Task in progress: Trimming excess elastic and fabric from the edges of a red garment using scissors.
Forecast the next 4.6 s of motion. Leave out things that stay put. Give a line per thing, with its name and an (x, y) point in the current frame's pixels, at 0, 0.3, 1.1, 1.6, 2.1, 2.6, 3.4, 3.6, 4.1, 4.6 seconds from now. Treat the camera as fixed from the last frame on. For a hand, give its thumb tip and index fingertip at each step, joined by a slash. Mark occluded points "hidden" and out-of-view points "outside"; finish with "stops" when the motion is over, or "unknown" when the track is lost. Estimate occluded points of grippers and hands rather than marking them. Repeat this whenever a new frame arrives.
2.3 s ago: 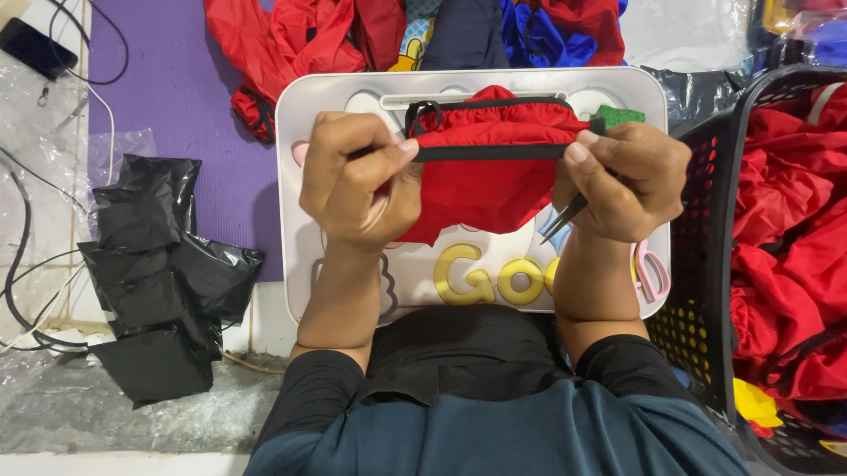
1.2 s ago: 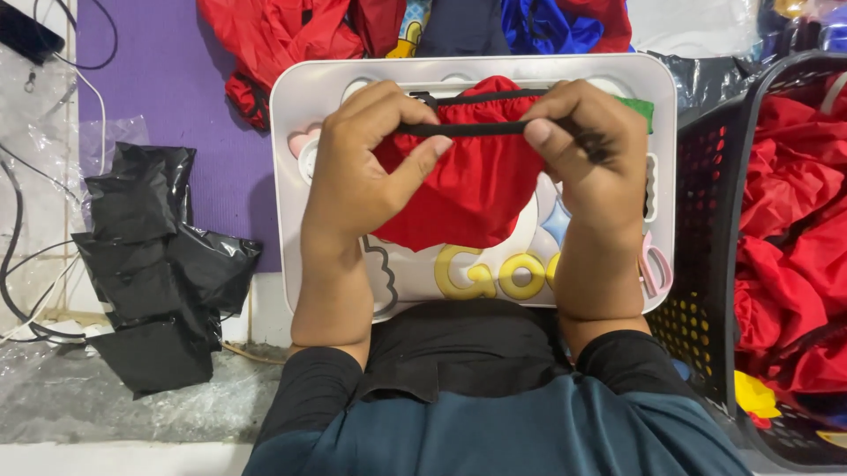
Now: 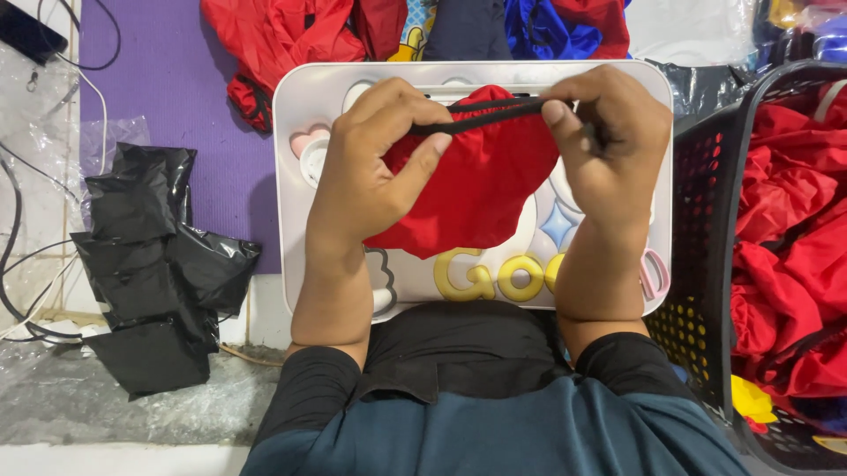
black thread snips: (596, 136) (533, 179) (558, 196) (571, 201) (585, 131) (607, 123) (561, 166) (583, 148) (630, 125) (575, 137)
left hand: (445, 134)/(451, 127) (456, 127)/(471, 120) (395, 104)/(417, 135) (394, 106)/(417, 123) (432, 112)/(452, 115) (422, 126)/(416, 147) (452, 128)/(465, 131) (432, 133)/(433, 141) (417, 136)/(416, 148) (463, 141)/(438, 151)
right hand: (552, 96)/(546, 106) (485, 141)/(502, 120) (566, 112)/(553, 142) (574, 113)/(567, 147) (537, 106)/(516, 106) (546, 112)/(542, 104) (502, 139)/(498, 142) (527, 127)/(525, 137) (569, 113)/(564, 126) (517, 122)/(512, 133)

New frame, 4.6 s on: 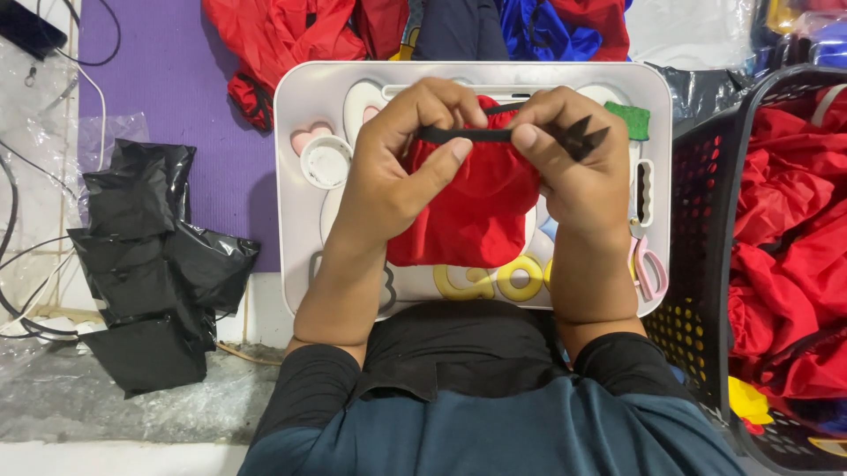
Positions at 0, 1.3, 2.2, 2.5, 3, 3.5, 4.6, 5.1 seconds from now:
red garment with black elastic trim: (470, 188) (468, 190) (476, 170) (475, 172) (467, 178) (470, 174) (467, 179) (468, 182)
black thread snips: (576, 139) (539, 112) (552, 193) (572, 194) (598, 152) (602, 148) (630, 127) (611, 136)
left hand: (465, 142)/(440, 152) (467, 142)/(441, 142) (419, 110)/(424, 143) (406, 124)/(402, 156) (466, 142)/(464, 132) (438, 140)/(463, 124) (423, 144)/(421, 145) (456, 149)/(429, 152)
right hand: (518, 124)/(513, 135) (530, 123)/(529, 91) (548, 123)/(566, 143) (586, 112)/(580, 134) (550, 123)/(548, 134) (561, 103)/(562, 97) (562, 116)/(560, 113) (543, 127)/(541, 129)

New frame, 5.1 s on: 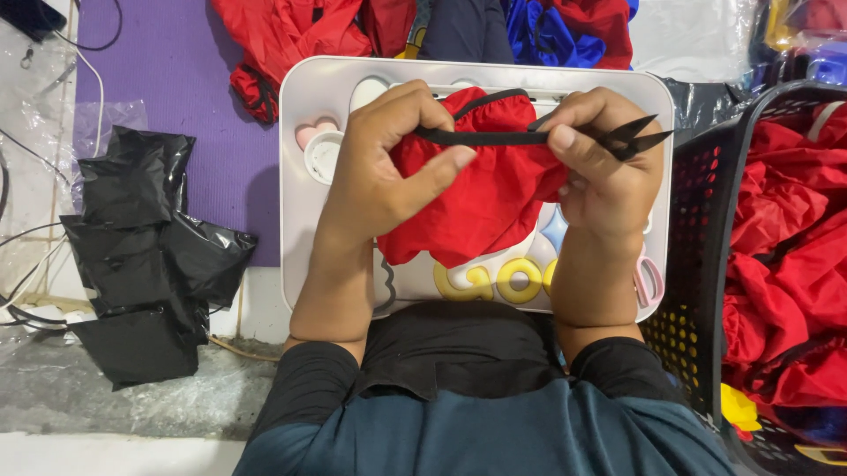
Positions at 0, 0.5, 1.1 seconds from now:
black thread snips: (622, 140) (586, 143) (541, 135)
left hand: (471, 146)/(443, 149) (482, 161)/(495, 143) (469, 145)/(481, 133)
right hand: (555, 129)/(553, 131) (529, 129)/(521, 133) (522, 144)/(527, 104)

